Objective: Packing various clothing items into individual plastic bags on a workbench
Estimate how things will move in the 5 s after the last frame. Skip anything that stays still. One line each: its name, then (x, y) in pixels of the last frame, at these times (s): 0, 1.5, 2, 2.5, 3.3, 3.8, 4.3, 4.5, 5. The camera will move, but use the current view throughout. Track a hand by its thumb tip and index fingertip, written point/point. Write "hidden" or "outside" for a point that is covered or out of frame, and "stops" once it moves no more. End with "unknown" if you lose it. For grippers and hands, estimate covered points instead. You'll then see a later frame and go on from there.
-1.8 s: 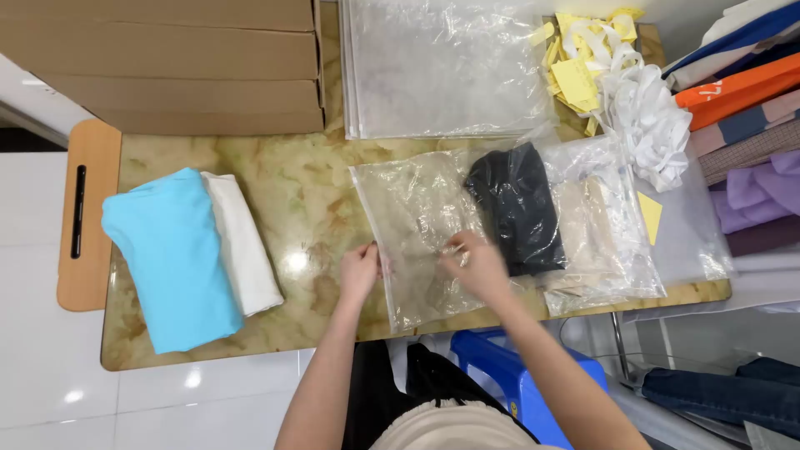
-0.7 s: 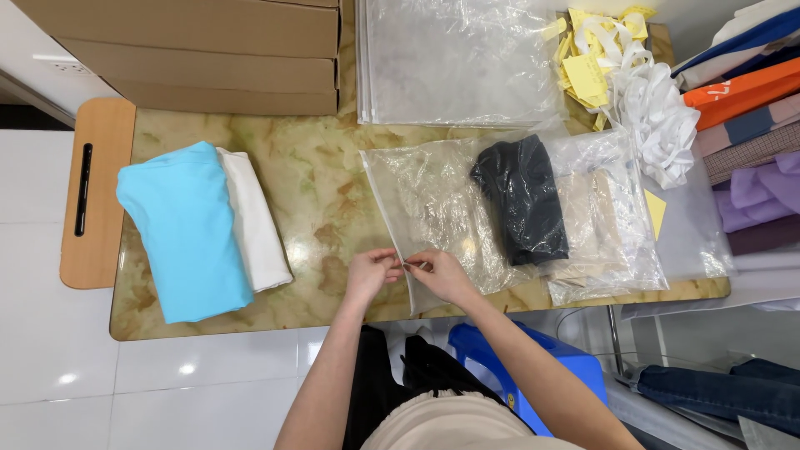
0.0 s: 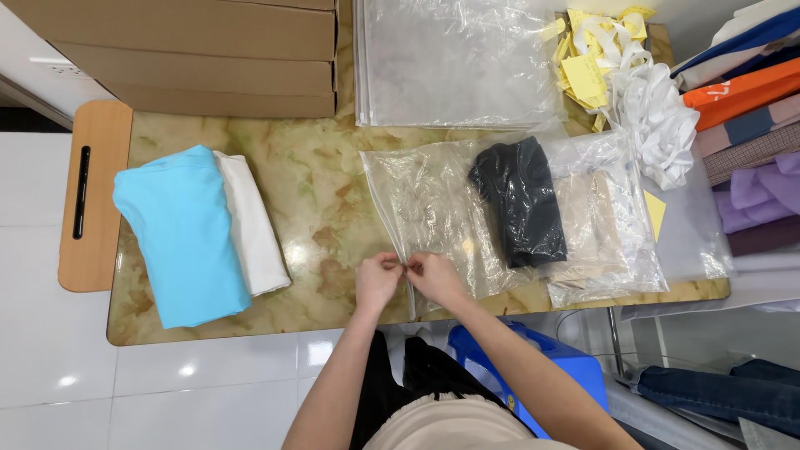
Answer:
black folded garment: (520, 201) (520, 201) (515, 200) (510, 199) (399, 232) (303, 263) (291, 211) (282, 202) (282, 202)
clear plastic zip bag: (469, 222) (449, 224) (445, 228) (452, 226) (483, 224) (485, 197) (486, 199) (479, 204) (472, 204)
left hand: (400, 268)/(398, 258) (481, 201)/(474, 203) (497, 195)/(471, 206) (518, 200)/(489, 200) (403, 225)/(392, 214) (304, 253)/(292, 238) (287, 210)/(258, 197) (328, 215)/(318, 186) (395, 235)/(371, 235)
right hand: (406, 274)/(408, 270) (586, 197)/(592, 190) (573, 196)/(592, 193) (569, 193)/(580, 194) (583, 191)/(587, 203) (579, 181)/(581, 196) (578, 187)/(578, 197) (577, 197)/(580, 195) (583, 213)/(583, 215)

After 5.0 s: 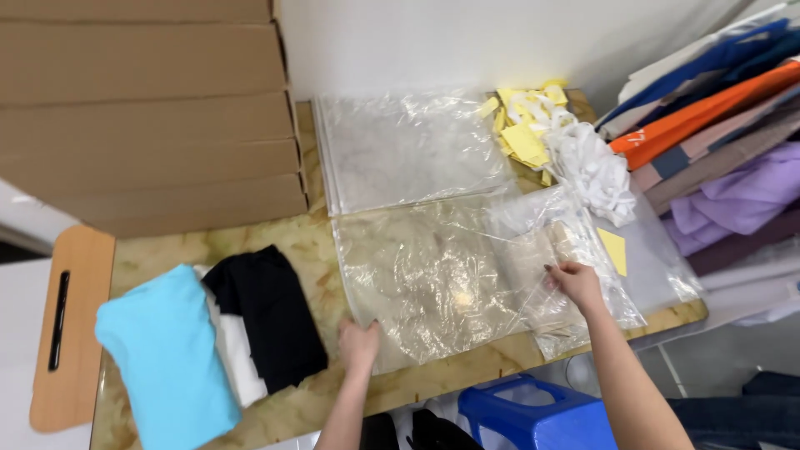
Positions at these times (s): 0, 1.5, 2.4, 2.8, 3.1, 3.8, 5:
clear plastic zip bag: (448, 275) (415, 139) (412, 150) stops
beige folded garment: (538, 269) (538, 269) (538, 269) (538, 269) (538, 269) (540, 285) (545, 277)
clear plastic zip bag: (562, 265) (562, 265) (562, 265) (562, 265) (545, 272) stops
left hand: (377, 323)/(355, 325) (393, 174)/(371, 149) (435, 289)/(420, 257) (423, 331)/(411, 299) (426, 336)/(414, 304) (508, 312)/(501, 312) (541, 306)/(527, 316)
right hand: (549, 270)/(550, 271) (466, 131)/(474, 117) (568, 254)/(590, 239) (590, 289)/(617, 276) (596, 287)/(610, 290) (596, 287)/(589, 276) (536, 342)/(552, 295)

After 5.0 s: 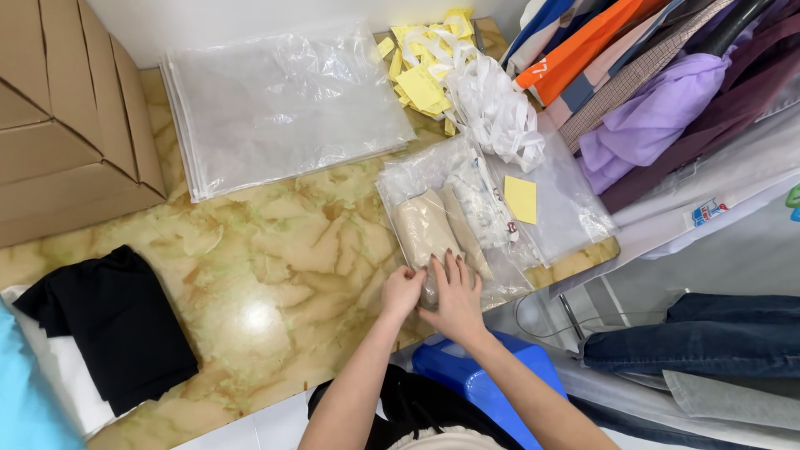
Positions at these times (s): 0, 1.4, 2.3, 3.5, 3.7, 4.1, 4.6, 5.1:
beige folded garment: (432, 238) (467, 209) (421, 233) stops
clear plastic zip bag: (448, 228) (415, 221) (391, 251) (400, 246) stops
left hand: (427, 270)/(419, 281) (335, 274)/(344, 275) (283, 320)/(292, 324) (310, 319)/(308, 330) (312, 318)/(310, 328) (315, 317)/(313, 325) (317, 318)/(314, 329) (289, 296)/(291, 311)
right hand: (419, 311)/(434, 258) (500, 248)/(498, 224) (415, 281)/(411, 266) (290, 290)/(298, 292) (290, 281)/(295, 285) (297, 276)/(300, 282) (309, 277)/(309, 283) (305, 294)/(307, 294)

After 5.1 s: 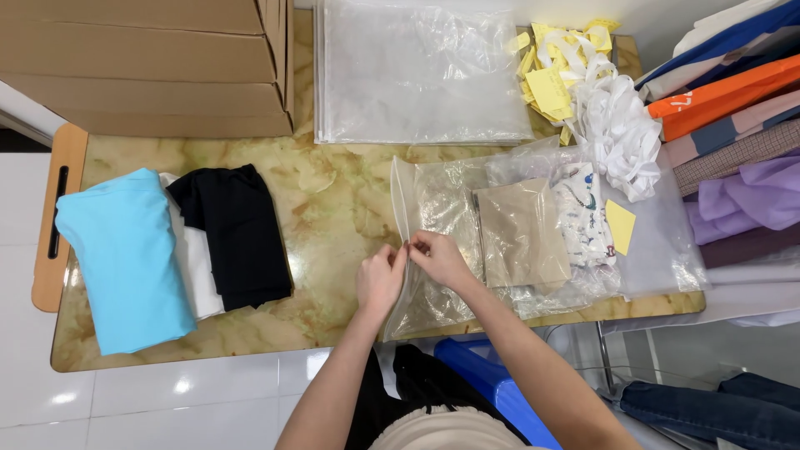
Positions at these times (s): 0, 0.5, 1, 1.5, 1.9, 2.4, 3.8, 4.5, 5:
beige folded garment: (521, 234) (521, 234) (521, 234) (521, 234) (508, 233) (510, 236) (441, 241) (239, 269) (222, 253)
clear plastic zip bag: (485, 239) (477, 240) (481, 238) (452, 240) (447, 242) (448, 243) (404, 251) (450, 210) (444, 215)
left hand: (404, 249)/(397, 263) (374, 247)/(373, 254) (438, 246)/(436, 237) (488, 228)/(477, 229) (499, 234)/(488, 236) (515, 223)/(494, 229) (455, 211)/(436, 213) (196, 253)/(186, 251) (165, 234)/(48, 208)
right hand: (410, 252)/(411, 253) (441, 240)/(437, 241) (452, 237)/(452, 237) (521, 218)/(515, 208) (560, 231)/(580, 225) (549, 228)/(552, 234) (538, 211)/(535, 210) (559, 195)/(550, 204) (546, 202)/(541, 215)

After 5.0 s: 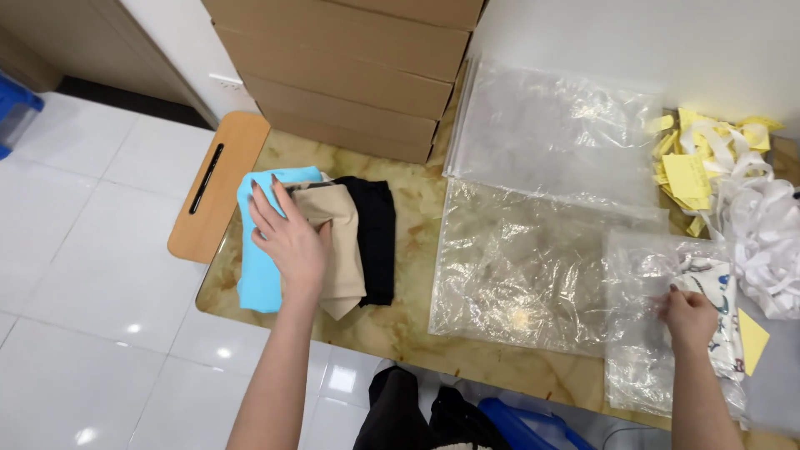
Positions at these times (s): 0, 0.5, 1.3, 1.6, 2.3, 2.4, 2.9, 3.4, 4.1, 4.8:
beige folded garment: (331, 247) (325, 246) (309, 231) stops
clear plastic zip bag: (550, 271) (544, 272) (544, 284) (576, 296) (620, 140) (601, 123) (570, 121) (558, 130) stops
left hand: (329, 223)/(272, 183) (362, 235)/(333, 197) (450, 289)/(433, 293) (479, 282)/(475, 299) (526, 117)/(527, 127) (510, 116)/(506, 124) (535, 128)/(524, 95) (530, 130)/(515, 104) (533, 106)/(519, 82) (531, 110)/(519, 84)
right hand: (674, 289)/(665, 301) (673, 299)/(662, 298) (669, 324)/(668, 334) (719, 326)/(714, 338) (765, 163)/(762, 162) (728, 150)/(732, 148) (612, 122)/(641, 104) (606, 129)/(634, 121) (596, 96)/(618, 87) (599, 159)/(618, 139)

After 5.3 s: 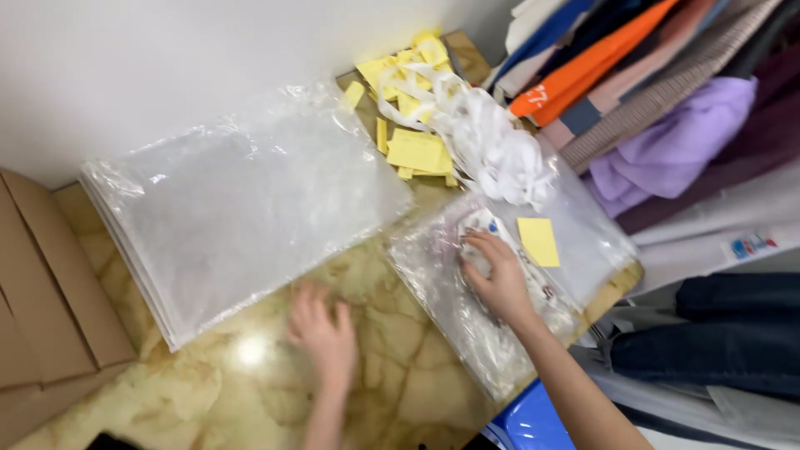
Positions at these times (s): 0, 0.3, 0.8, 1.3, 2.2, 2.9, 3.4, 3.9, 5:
white patterned garment: (506, 256) (506, 256) (506, 256) (506, 256) (525, 258) (549, 275) (446, 316) (417, 335) (415, 346)
clear plastic zip bag: (481, 288) (481, 288) (472, 277) (471, 276) (495, 274) (511, 275) (418, 329) (390, 338) (395, 333)
left hand: (339, 305)/(330, 293) (440, 341)/(426, 333) (474, 361)/(468, 360) (495, 372)/(489, 349) (465, 336)/(456, 336) (453, 336)/(459, 336) (297, 436)/(308, 436) outside (336, 446)/(332, 444)
right hand: (463, 260)/(462, 241) (507, 329)/(525, 286) (484, 402)/(493, 360) (488, 369)/(497, 366) (598, 295)/(598, 304) (660, 277)/(666, 292) (550, 290)/(553, 295) (484, 318)/(484, 298) (344, 438)/(348, 427)

